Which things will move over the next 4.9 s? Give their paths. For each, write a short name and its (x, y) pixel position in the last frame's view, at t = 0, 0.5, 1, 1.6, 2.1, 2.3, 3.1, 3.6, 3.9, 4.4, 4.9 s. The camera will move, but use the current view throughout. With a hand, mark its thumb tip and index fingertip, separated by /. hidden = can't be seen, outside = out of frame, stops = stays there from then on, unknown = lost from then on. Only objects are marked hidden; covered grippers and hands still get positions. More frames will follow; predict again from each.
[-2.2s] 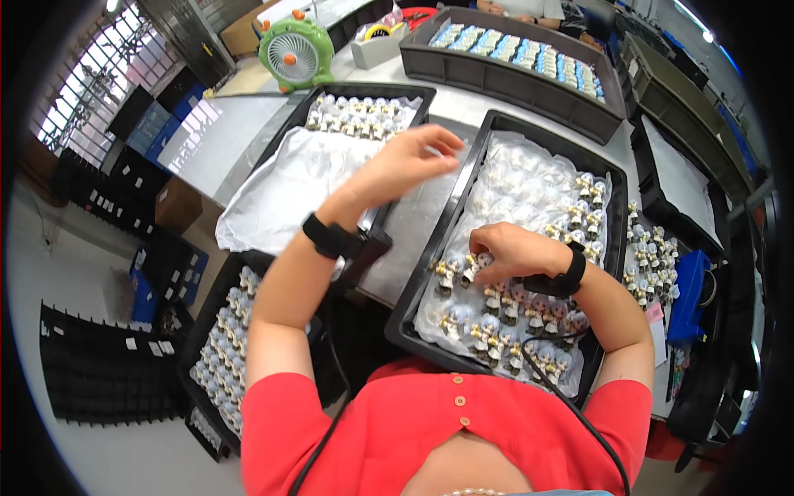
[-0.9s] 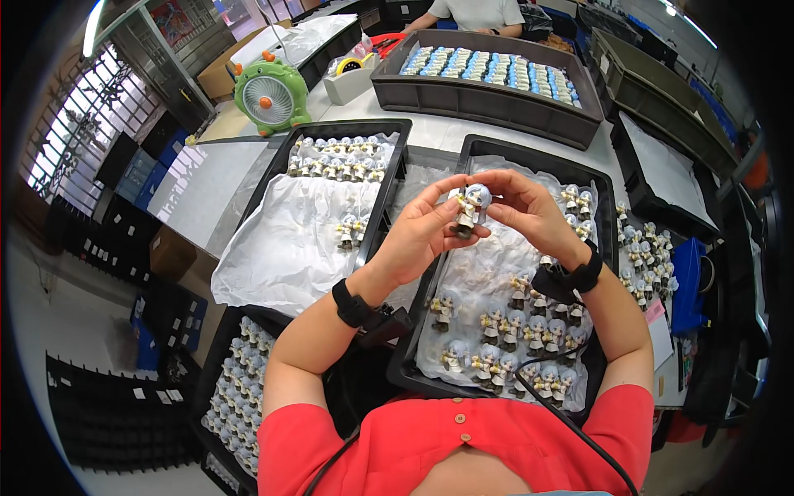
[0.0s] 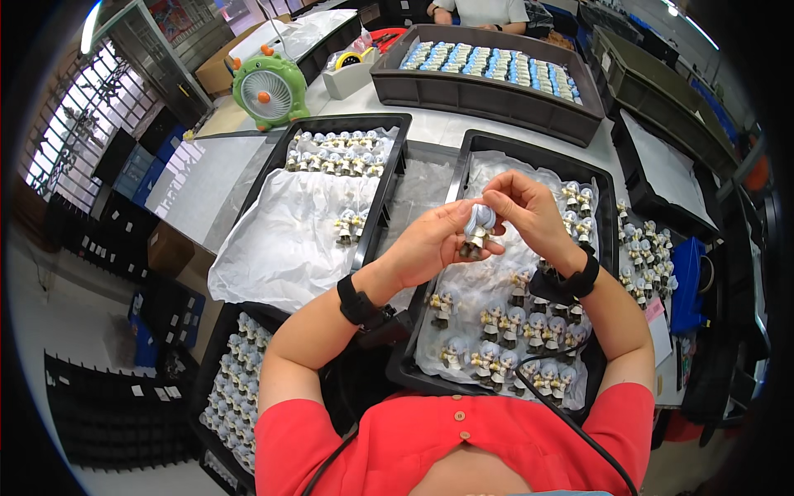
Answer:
small blue-haired figurine in white: (476, 229) (456, 199) (453, 190) (324, 210) (327, 218) stops
small blue-haired figurine in white: (442, 306) (442, 306) (442, 306) (442, 306) (442, 306) (442, 306) (482, 206) (473, 210) (469, 208) (475, 225) (461, 208)
left hand: (463, 197)/(494, 207) (437, 177)/(456, 174) (453, 188)/(451, 165) (333, 213)/(328, 197) (332, 219)/(333, 203) (330, 211)/(325, 191) (469, 201)/(473, 174) (465, 204)/(471, 181) (449, 189)/(471, 180) (461, 201)/(493, 217) (446, 186)/(482, 192)
right hand: (490, 194)/(488, 198) (482, 209)/(487, 196) (472, 221)/(479, 200) (480, 211)/(480, 200) (466, 249)/(462, 236) (455, 303)/(445, 276) (489, 213)/(485, 181) (484, 218)/(484, 182) (484, 218)/(480, 179) (488, 199)/(485, 197) (475, 233)/(476, 183)

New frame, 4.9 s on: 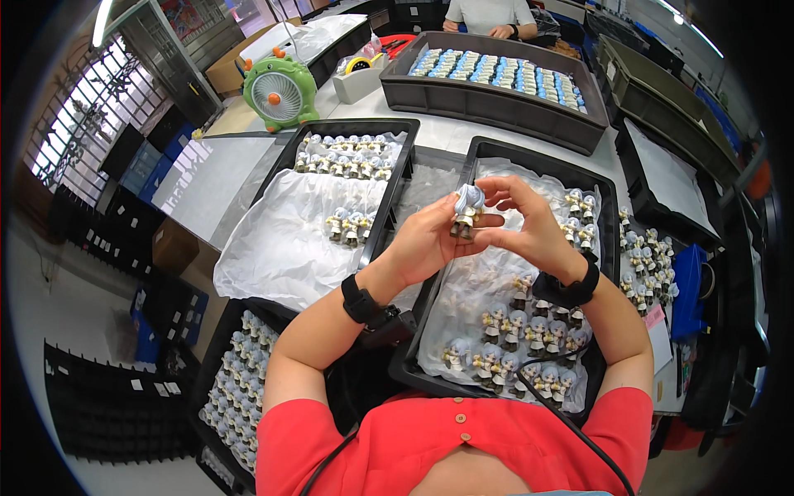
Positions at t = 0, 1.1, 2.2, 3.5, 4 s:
small blue-haired figurine in white: (466, 211) (348, 172) (321, 222) stops
small blue-haired figurine in white: (521, 290) (521, 290) (521, 290) (479, 201) (485, 196)
left hand: (452, 190)/(487, 196) (359, 174)/(354, 159) (322, 195)/(317, 184) (478, 204)/(475, 171) (467, 197)/(473, 174)
right hand: (479, 236)/(481, 187) (493, 217)/(491, 182) (513, 266)/(505, 242) (479, 235)/(483, 171) (488, 229)/(502, 162)

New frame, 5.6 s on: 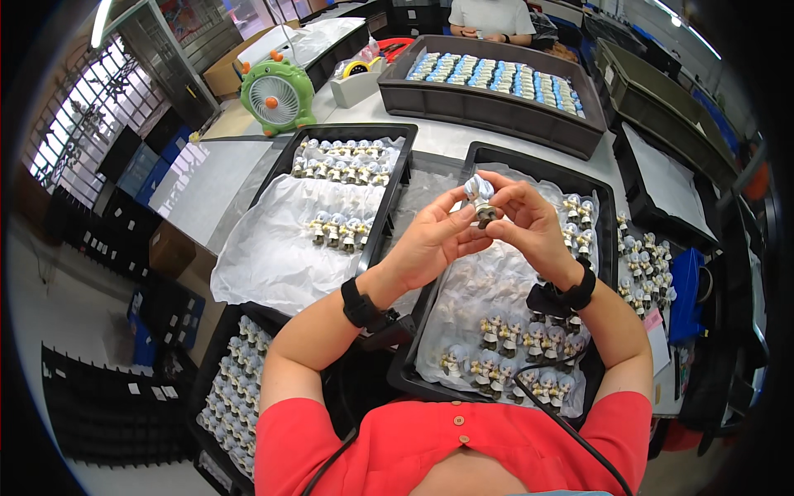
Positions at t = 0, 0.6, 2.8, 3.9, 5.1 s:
small blue-haired figurine in white: (480, 201) (331, 180) (306, 223) stops
small blue-haired figurine in white: hidden hidden (479, 206) (476, 212) (472, 221)
left hand: (467, 208)/(476, 191) (347, 187)/(341, 167) (464, 204)/(478, 183) (458, 207)/(465, 184) (455, 203)/(485, 203)
right hand: (490, 230)/(494, 205) (494, 218)/(492, 194) (490, 228)/(486, 171) (477, 245)/(495, 167) (471, 260)/(472, 191)

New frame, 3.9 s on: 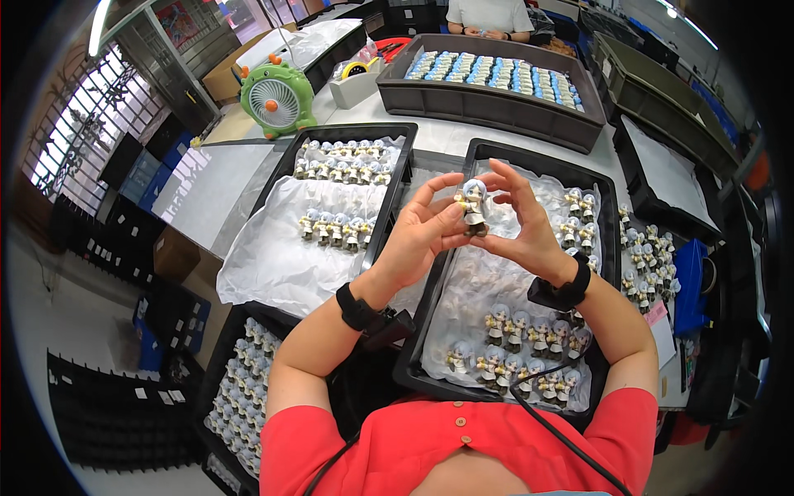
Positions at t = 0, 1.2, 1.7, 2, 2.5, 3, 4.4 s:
small blue-haired figurine in white: (474, 207) (471, 217) (473, 214) (448, 194) (288, 205) (294, 221) (294, 222)
left hand: (456, 203)/(463, 181) (453, 199)/(483, 199) (459, 208)/(486, 205) (451, 190)/(458, 173) (297, 209)/(285, 200) (301, 218)/(296, 208) (490, 216)/(467, 160)
right hand: (476, 241)/(492, 162) (471, 256)/(470, 187) (478, 252)/(471, 184) (478, 238)/(478, 173) (482, 225)/(475, 185) (488, 219)/(482, 190) (486, 221)/(484, 156)

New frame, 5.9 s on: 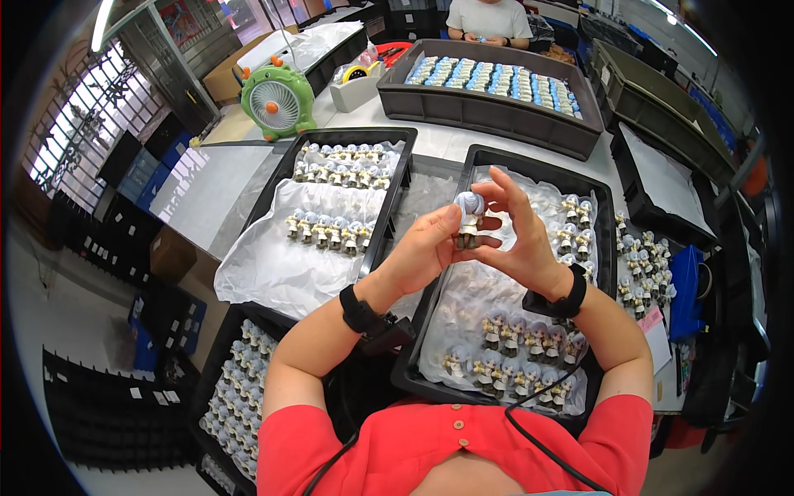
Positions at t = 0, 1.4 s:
left hand: (452, 201)/(488, 204) (458, 212)/(470, 193)

